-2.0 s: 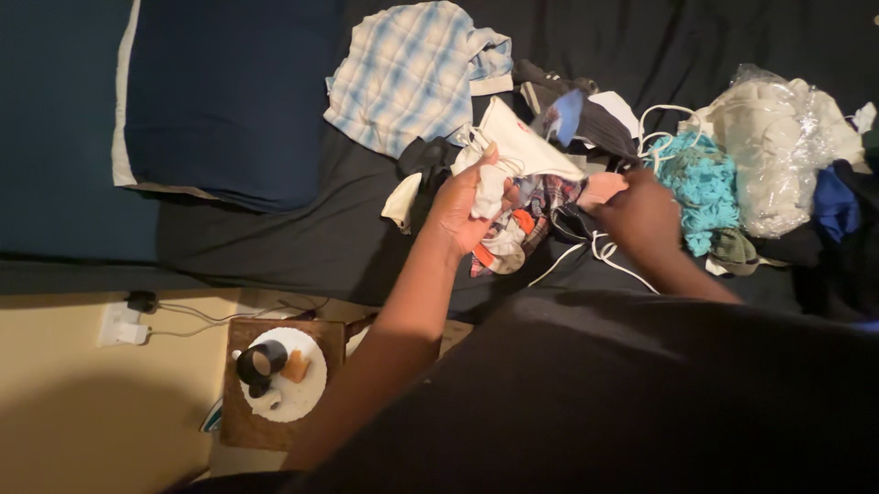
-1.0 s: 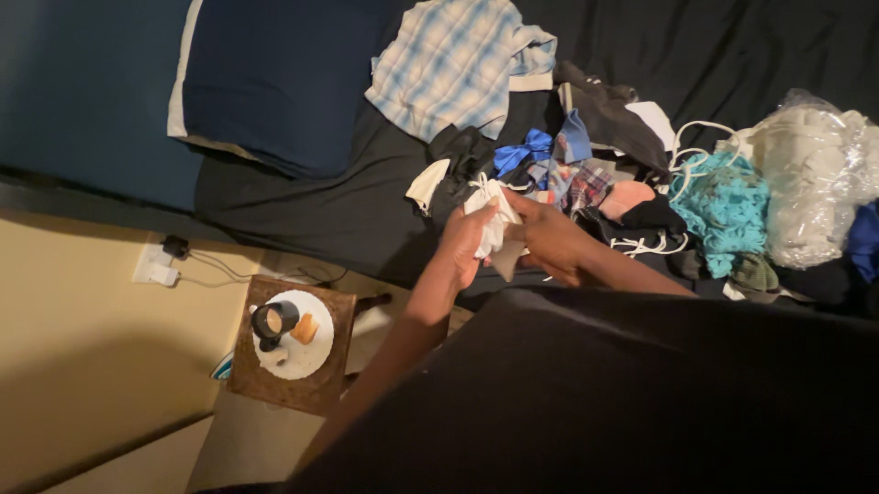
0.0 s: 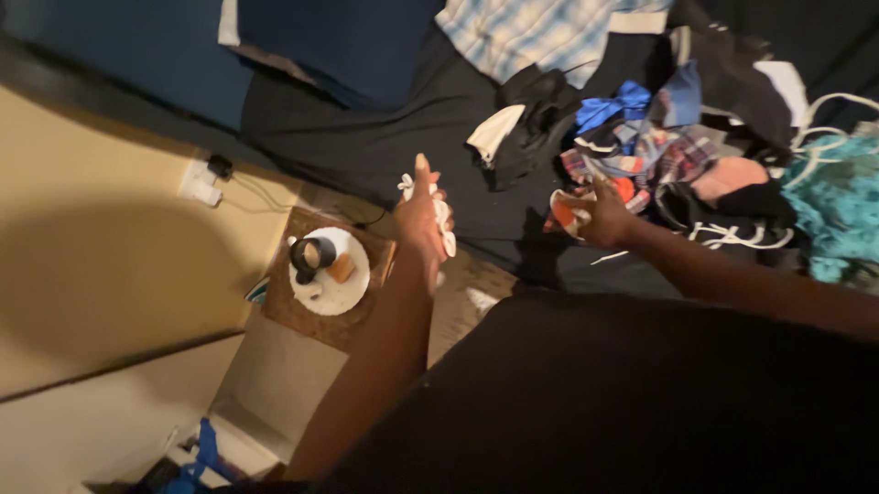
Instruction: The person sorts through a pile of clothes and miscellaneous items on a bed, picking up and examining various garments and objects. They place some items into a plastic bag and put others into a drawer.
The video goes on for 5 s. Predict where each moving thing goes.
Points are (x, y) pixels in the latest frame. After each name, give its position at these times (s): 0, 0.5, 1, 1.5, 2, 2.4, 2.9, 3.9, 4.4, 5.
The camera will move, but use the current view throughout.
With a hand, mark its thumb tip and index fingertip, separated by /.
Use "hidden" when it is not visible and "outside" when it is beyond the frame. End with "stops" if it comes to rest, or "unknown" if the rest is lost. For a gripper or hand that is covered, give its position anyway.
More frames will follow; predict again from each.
cream cloth bundle with red logo: (437, 217) (378, 177) (396, 164) (865, 331) hidden hidden hidden outside outside outside
cream triangular cloth piece: (494, 132) (494, 132) (556, 74) (858, 101) outside outside hidden outside outside outside
left hand: (420, 159)/(437, 179) (410, 155)/(429, 181) (459, 116)/(464, 138) (765, 109)/(745, 100) outside outside outside outside outside (839, 246)/(860, 237)
right hand: (565, 231)/(558, 193) (502, 176)/(490, 147) (606, 79)/(592, 74) (857, 139)/outside outside outside outside outside outside outside

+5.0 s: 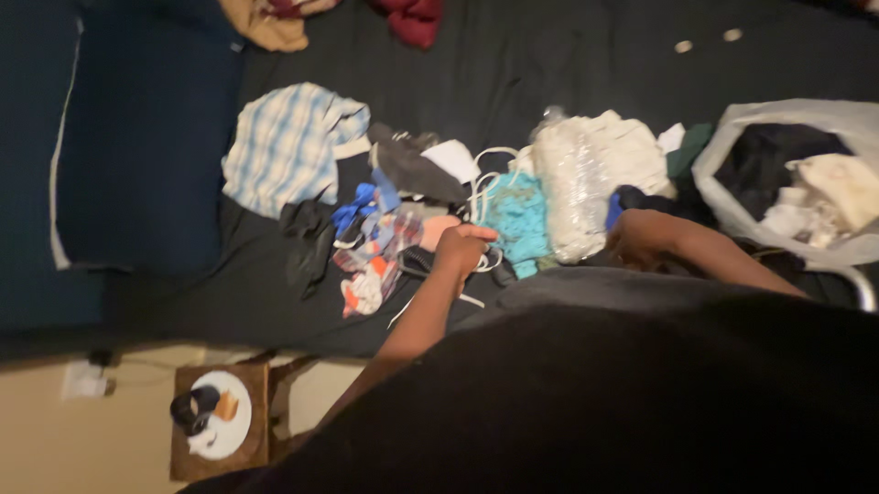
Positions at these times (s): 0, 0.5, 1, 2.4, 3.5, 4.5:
turquoise crocheted garment: (515, 217) (515, 217) (504, 202) (421, 167) (577, 164) (534, 168)
left hand: (483, 251)/(493, 240) (412, 273)/(416, 259) (396, 263)/(404, 256) (334, 94)/(419, 77) (520, 192)/(538, 156) (503, 176)/(501, 132)
right hand: (633, 269)/(611, 261) (496, 256)/(482, 226) (515, 205)/(510, 195) (504, 277)/(498, 269) (599, 165)/(585, 135) (576, 180)/(595, 156)

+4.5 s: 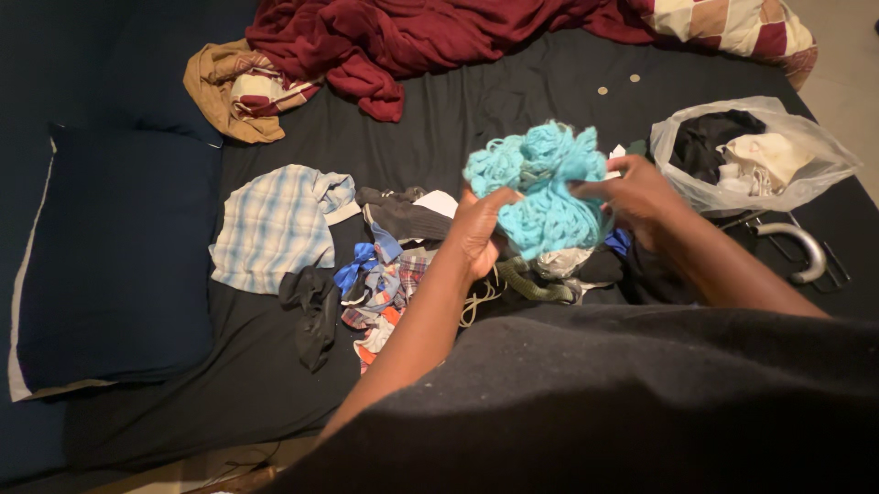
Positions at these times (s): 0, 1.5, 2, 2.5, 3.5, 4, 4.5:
turquoise crocheted garment: (541, 187) (735, 116) (675, 152) (668, 170) (567, 173) stops
translucent white plastic bag: (747, 155) (753, 113) (735, 101) (727, 107) (577, 179) stops
gray sock with white stripes: (405, 220) (405, 220) (405, 220) (405, 220) (405, 220) (405, 220) (362, 228)
left hand: (519, 196)/(503, 168) (662, 156)/(654, 152) (650, 169)/(653, 164) (636, 185)/(641, 169) (402, 308)/(400, 301) (375, 321)/(375, 311) (380, 285)/(348, 256)
right hand: (574, 192)/(581, 175) (726, 145)/(747, 117) (647, 208)/(645, 189) (656, 196)/(669, 166) (461, 278)/(455, 272) (433, 277)/(425, 258) (387, 229)/(384, 225)

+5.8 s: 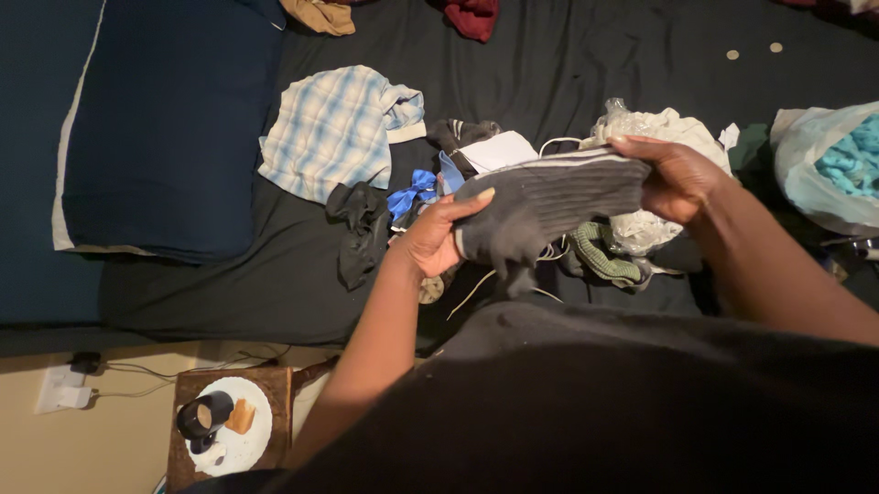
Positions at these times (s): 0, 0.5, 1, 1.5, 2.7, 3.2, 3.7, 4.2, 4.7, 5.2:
gray sock with white stripes: (547, 203) (589, 189) (556, 183) (512, 202) (601, 216) (599, 230) (596, 223) (605, 214) (572, 206) (577, 172)
dark sock with white lettering: hidden hidden hidden hidden (447, 164) (447, 164) (448, 160) (436, 167) (433, 159) (514, 131)
left hand: (486, 195)/(501, 187) (495, 256)/(513, 226) (467, 198)/(497, 211) (479, 170)/(502, 167) (466, 195)/(470, 176) (476, 190)/(471, 174) (473, 187)/(470, 185) (438, 172)/(427, 170) (421, 155)/(407, 154) (486, 64)/(479, 58)
right hand: (618, 138)/(608, 141) (705, 138)/(710, 119) (674, 143)/(677, 116) (545, 279)/(520, 274) (598, 229)/(627, 224) (612, 239)/(632, 231) (601, 237)/(629, 206) (625, 199)/(631, 172) (588, 202)/(575, 185) (543, 219)/(558, 180)

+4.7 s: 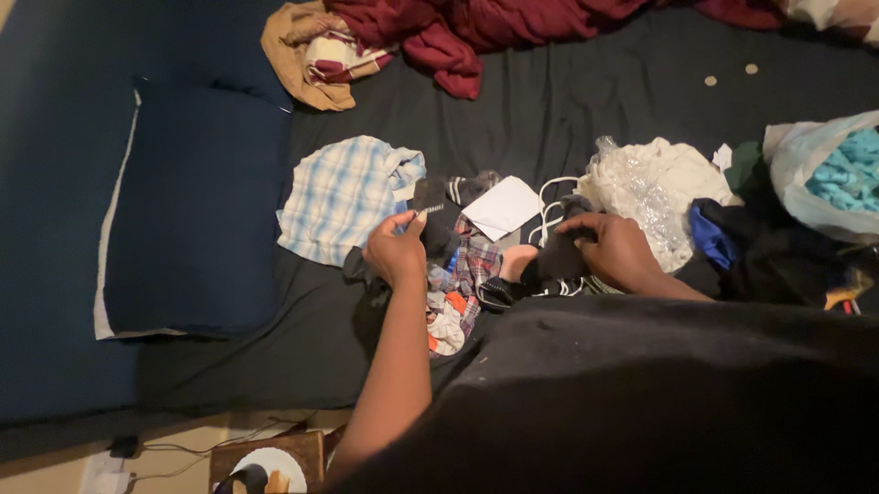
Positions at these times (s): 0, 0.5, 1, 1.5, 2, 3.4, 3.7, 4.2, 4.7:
gray sock with white stripes: (563, 247) (559, 218) (588, 246) (601, 238) (601, 251) (576, 289) (599, 308) (637, 308) (650, 313)
dark sock with white lettering: (434, 220) (500, 190) (505, 182) (562, 222) (562, 217) (558, 288) (582, 319) (605, 323) (621, 321)
pink sock: (516, 262) (516, 262) (516, 262) (516, 262) (516, 262) (516, 262) (516, 262) (521, 275) (543, 289)
white cord: (558, 288) (558, 288) (558, 288) (558, 288) (558, 288) hidden (566, 290) (595, 263) (595, 263)
left hand: (423, 218)/(411, 218) (466, 145)/(460, 140) (443, 110)/(470, 82) (529, 192)/(511, 195) (537, 188)/(527, 189) (558, 314)/(562, 280) (553, 311)/(560, 285) (521, 293)/(506, 273) (551, 300)/(517, 285)
right hand: (577, 242)/(563, 228) (536, 262)/(544, 226) (566, 223)/(546, 219) (610, 189)/(584, 207) (618, 218)/(608, 207) (574, 299)/(578, 293) (586, 331)/(602, 317) (640, 321)/(662, 308) (656, 328)/(679, 315)

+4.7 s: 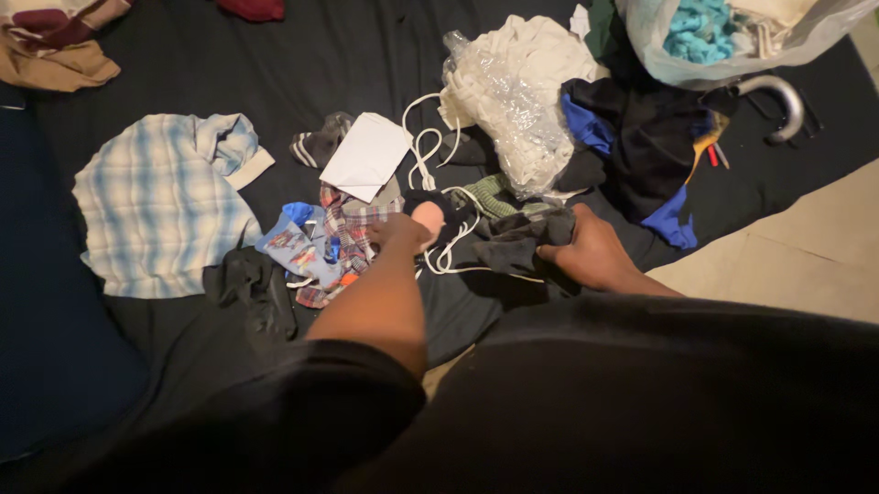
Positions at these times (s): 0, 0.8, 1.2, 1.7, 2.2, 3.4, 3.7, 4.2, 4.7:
gray sock with white stripes: (533, 233) (515, 243) (488, 249) hidden hidden hidden hidden hidden hidden
dark sock with white lettering: (508, 250) (507, 260) (493, 267) hidden hidden hidden hidden hidden hidden
pink sock: (427, 220) (499, 203) (516, 237) (517, 231) (538, 234) (519, 245) (522, 229) (559, 241) (618, 229)
small black sock: (442, 206) (442, 206) (382, 210) (425, 228) (505, 240) (494, 250) (503, 233) (547, 235) (580, 232)
black sock with stitched stripe: (389, 266) (389, 266) (389, 266) (389, 266) (389, 266) (400, 266) (403, 256) (517, 284) (572, 267)
white cord: (446, 254) (446, 254) (446, 254) (446, 254) (446, 254) (446, 254) (446, 254) (446, 254) (435, 224)
left hand: (438, 230)/(398, 224) (507, 236)/(502, 231) (402, 225)/(387, 213) (447, 239)/(450, 223) (460, 256)/(465, 238) (370, 279)/(357, 288) (387, 270)/(381, 270) (505, 252)/(520, 251) (458, 256)/(451, 249)
right hand: (542, 252)/(563, 224) (492, 213)/(506, 193) (517, 241)/(528, 210) (517, 234)/(522, 203) (526, 238)/(544, 218) (510, 256)/(520, 229) (516, 247)/(524, 212) (540, 244)/(553, 228) (596, 243)/(615, 221)

